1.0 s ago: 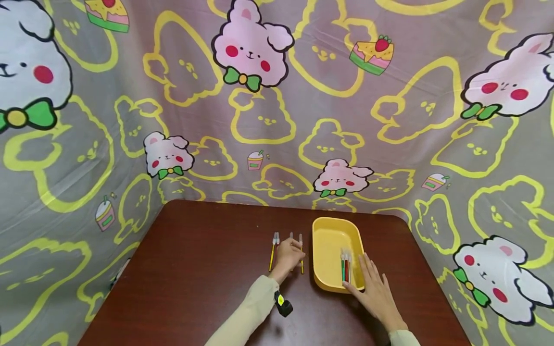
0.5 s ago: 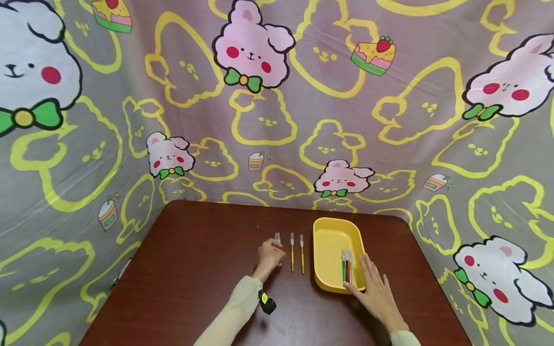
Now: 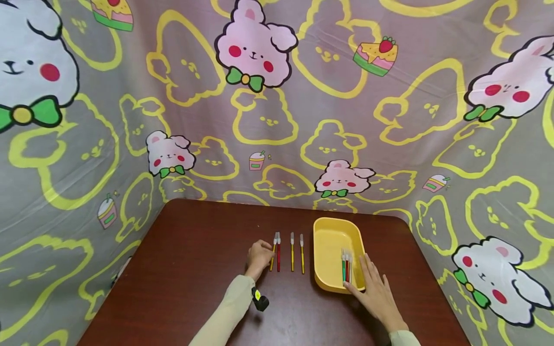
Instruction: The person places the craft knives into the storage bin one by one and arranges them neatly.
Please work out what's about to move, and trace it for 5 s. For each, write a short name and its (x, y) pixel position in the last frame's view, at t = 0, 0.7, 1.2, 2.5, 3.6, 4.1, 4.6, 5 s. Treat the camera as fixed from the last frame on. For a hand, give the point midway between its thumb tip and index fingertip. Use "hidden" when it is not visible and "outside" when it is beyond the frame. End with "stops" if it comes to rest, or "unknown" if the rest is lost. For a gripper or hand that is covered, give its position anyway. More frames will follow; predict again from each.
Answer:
yellow craft knife: (274, 253) (275, 253) (274, 251) (273, 251) (281, 244) (296, 245) (319, 247) (329, 250)
left hand: (272, 252) (274, 254) (274, 255) (274, 255) (282, 248) (295, 249) (319, 252) (329, 255)

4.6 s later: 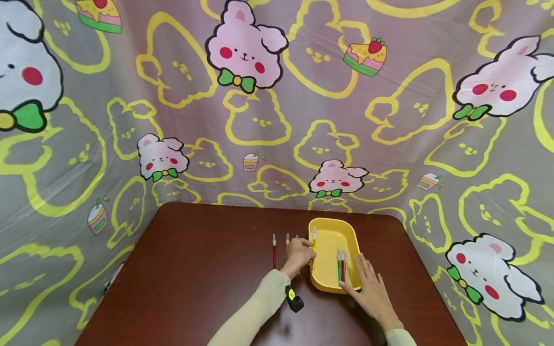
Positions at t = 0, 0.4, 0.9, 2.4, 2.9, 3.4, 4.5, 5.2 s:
yellow craft knife: (313, 247) (323, 250) (336, 263) stops
left hand: (314, 252) (324, 255) (336, 265) (334, 269) (334, 268) (334, 263) (322, 252) (303, 254)

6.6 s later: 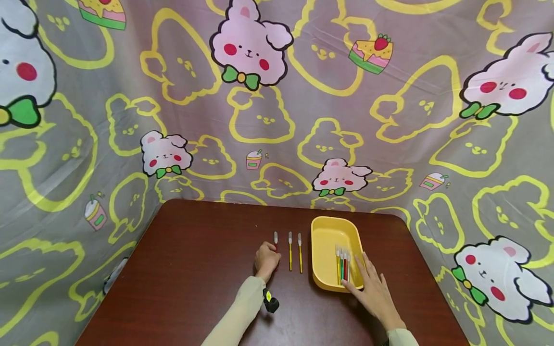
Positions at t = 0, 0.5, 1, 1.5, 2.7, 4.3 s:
red craft knife: (276, 251) (276, 250) (274, 249) (275, 250) (276, 249) (321, 252)
left hand: (277, 254) (274, 255) (274, 253) (274, 257) (278, 252) (321, 256)

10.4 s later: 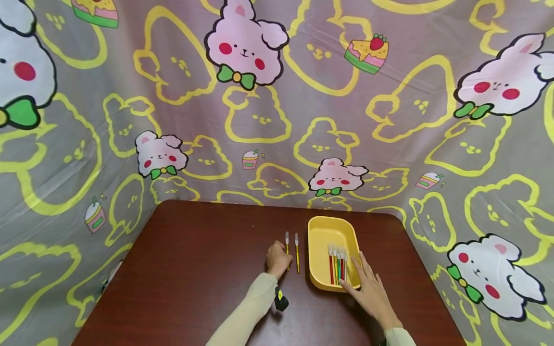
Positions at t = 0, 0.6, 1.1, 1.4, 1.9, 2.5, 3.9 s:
yellow craft knife: (287, 251) (287, 251) (286, 250) (286, 250) (288, 249) (296, 244) (319, 249)
left hand: (288, 255) (288, 253) (287, 253) (287, 256) (286, 255) (295, 249) (319, 251)

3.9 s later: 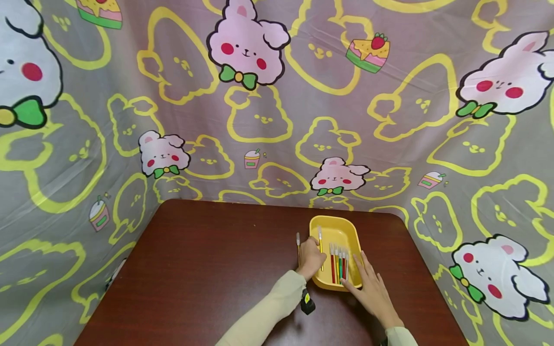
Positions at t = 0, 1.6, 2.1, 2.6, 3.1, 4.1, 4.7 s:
yellow craft knife: (320, 248) (330, 263) (330, 263) (323, 263) (316, 263) stops
left hand: (321, 250) (330, 260) (331, 258) (331, 253) (316, 246) (297, 249) (298, 252)

